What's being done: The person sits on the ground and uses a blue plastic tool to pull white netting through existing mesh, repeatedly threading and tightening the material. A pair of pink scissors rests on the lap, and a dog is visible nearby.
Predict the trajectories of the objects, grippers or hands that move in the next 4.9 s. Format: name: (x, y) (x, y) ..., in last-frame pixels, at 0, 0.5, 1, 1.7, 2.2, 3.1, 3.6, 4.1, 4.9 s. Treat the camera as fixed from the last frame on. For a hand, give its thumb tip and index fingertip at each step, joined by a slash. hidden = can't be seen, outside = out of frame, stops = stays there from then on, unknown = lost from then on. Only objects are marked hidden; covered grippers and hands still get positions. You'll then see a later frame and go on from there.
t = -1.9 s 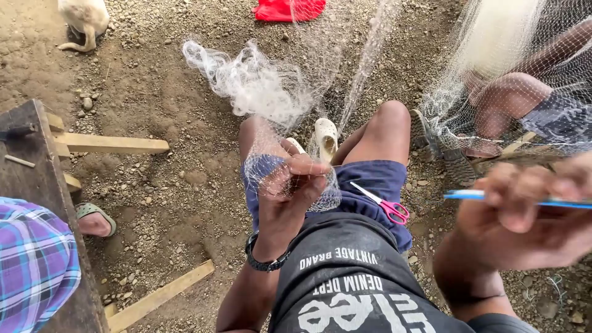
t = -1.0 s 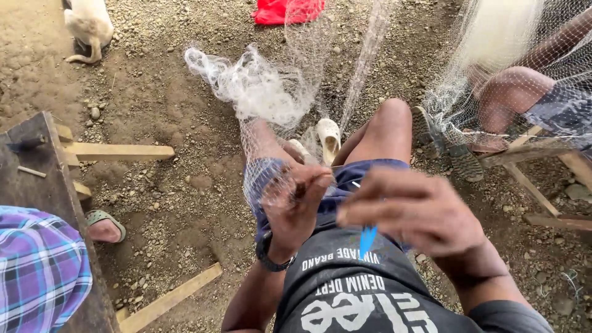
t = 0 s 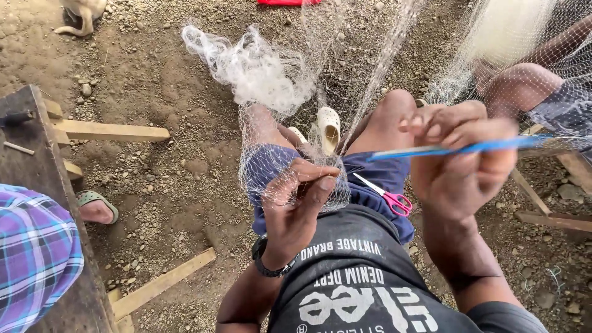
blue plastic netting needle: (462, 148) (517, 71) (497, 50) (416, 211) (327, 262) (320, 165) (394, 268) (509, 259) (437, 257)
white fishing net: (280, 100) (285, 103) (290, 103) (275, 102) (278, 102) (269, 103) (278, 99) stops
left hand: (329, 185)/(335, 178) (331, 191)/(336, 179) (305, 182)/(313, 184) (301, 190)/(304, 179) (295, 200)/(314, 186) (297, 173)/(306, 171) (323, 180)/(326, 170) (331, 178)/(324, 173) (275, 146)/(292, 170)
right hand: (465, 151)/(458, 144) (589, 40)/(553, 44) (565, 4)/(523, 13) (428, 213)/(409, 203) (323, 269)/(302, 261) (328, 169)/(325, 153) (417, 300)/(411, 283) (553, 285)/(490, 266) (439, 268)/(409, 258)

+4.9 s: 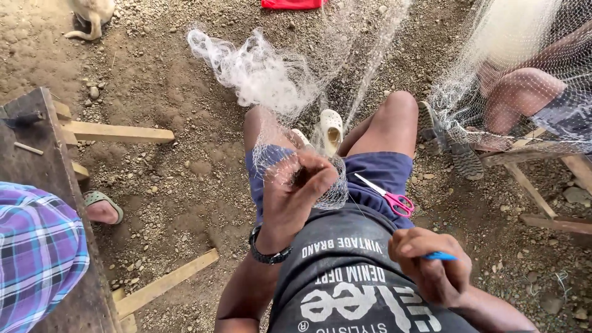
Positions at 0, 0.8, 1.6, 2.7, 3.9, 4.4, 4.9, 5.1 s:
blue plastic netting needle: (437, 256) (523, 209) (489, 162) (420, 131) (475, 227) (499, 177) (308, 317) (332, 232)
white fishing net: (285, 102) (282, 103) (278, 104) (266, 103) (280, 101) (262, 108) (277, 101) (270, 102)
left hand: (278, 146)/(294, 170) (317, 164)/(318, 162) (285, 153)/(307, 149) (285, 167)/(287, 160) (301, 166)/(311, 165) (274, 168)/(290, 166) (323, 175)/(316, 166) (288, 162)/(308, 169)
right hand: (438, 268)/(408, 257) (543, 215)/(529, 211) (492, 165)/(480, 158) (421, 138)/(410, 138) (522, 240)/(508, 230) (484, 179)/(476, 160) (327, 328)/(293, 291) (341, 223)/(317, 212)

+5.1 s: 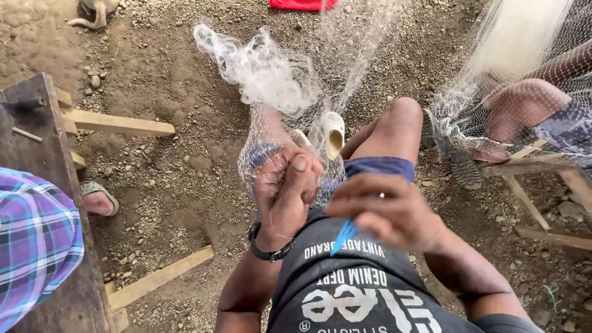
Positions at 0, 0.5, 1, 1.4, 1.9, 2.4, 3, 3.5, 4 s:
blue plastic netting needle: (346, 233) (440, 171) (569, 209) (439, 237) (340, 219) (341, 219) (335, 221) (338, 252) hidden
left hand: (303, 161)/(321, 169) (320, 171)/(332, 177) (298, 163)/(307, 160) (286, 152)/(294, 148) (296, 124)/(306, 129) (300, 128)/(308, 127) (303, 128)/(310, 126) (304, 140)/(303, 130) (296, 155)/(319, 152)
right hand: (357, 225)/(330, 213) (450, 210)/(393, 159) (584, 224)/(573, 222) (432, 224)/(407, 214) (345, 211)/(326, 205) (347, 214)/(328, 209) (340, 214)/(328, 212) (342, 244)/(323, 232) (280, 323)/(250, 280)

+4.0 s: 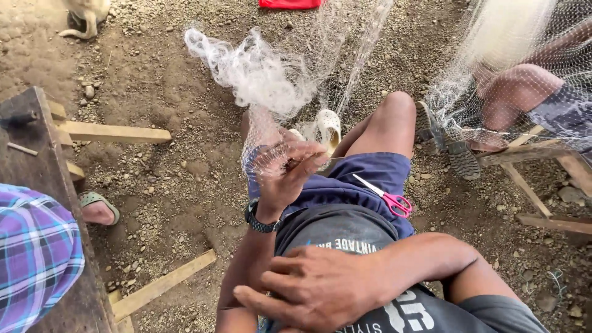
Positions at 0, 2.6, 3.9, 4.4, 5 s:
blue plastic netting needle: hidden (412, 233) (328, 172) (482, 203) (493, 185)
white fishing net: (280, 97) (273, 100) (271, 99) (271, 96) (260, 105)
left hand: (286, 157)/(309, 154) (319, 153)/(316, 141) (306, 163)/(316, 162) (305, 162)/(306, 145) (289, 190)/(284, 186)
right hand: (274, 330)/(242, 288) (407, 227)/(393, 227) (332, 173)/(334, 156) (477, 214)/(435, 203) (501, 184)/(463, 169)

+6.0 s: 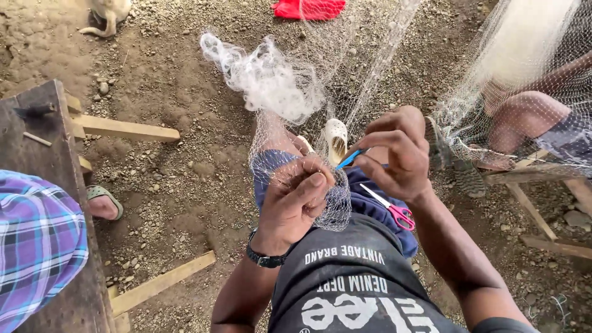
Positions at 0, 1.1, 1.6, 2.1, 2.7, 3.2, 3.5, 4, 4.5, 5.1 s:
blue plastic netting needle: (352, 158) (561, 115) hidden hidden (488, 109) (470, 129) (473, 150) (407, 150) (331, 150) (317, 166)
left hand: (321, 180)/(330, 183) (262, 183)/(293, 163) (262, 178)/(292, 179) (275, 171)/(306, 165) (300, 180)/(299, 167) (299, 171)/(298, 160) (291, 169)/(288, 161) (295, 162)/(320, 175) (289, 162)/(298, 169) (299, 164)/(305, 170)
right hand: (358, 160)/(361, 144) (510, 122)/(497, 115) (519, 39)/(513, 38) unknown

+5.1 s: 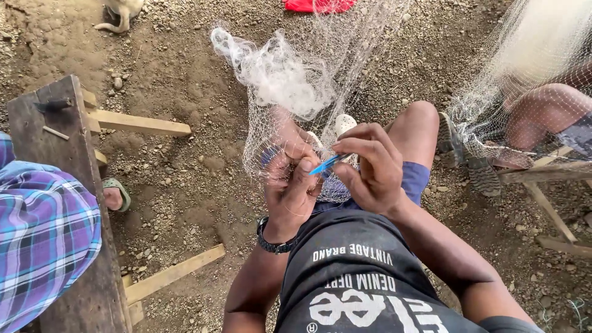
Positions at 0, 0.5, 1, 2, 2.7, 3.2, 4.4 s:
blue plastic netting needle: (328, 164) (370, 254) (476, 217) (488, 286) (489, 240) (470, 197) (360, 123)
left hand: (310, 162)/(316, 167) (325, 173)/(330, 166) (293, 176)/(317, 170) (336, 172)/(342, 170) (339, 159)/(344, 155) (301, 153)/(314, 150) (297, 168)/(308, 162)
right hand: (335, 165)/(329, 149) (380, 295)/(379, 308) (450, 224)/(444, 199) (491, 280)/(448, 261) (485, 202)/(483, 195) (450, 209)/(435, 198) (366, 121)/(363, 116)

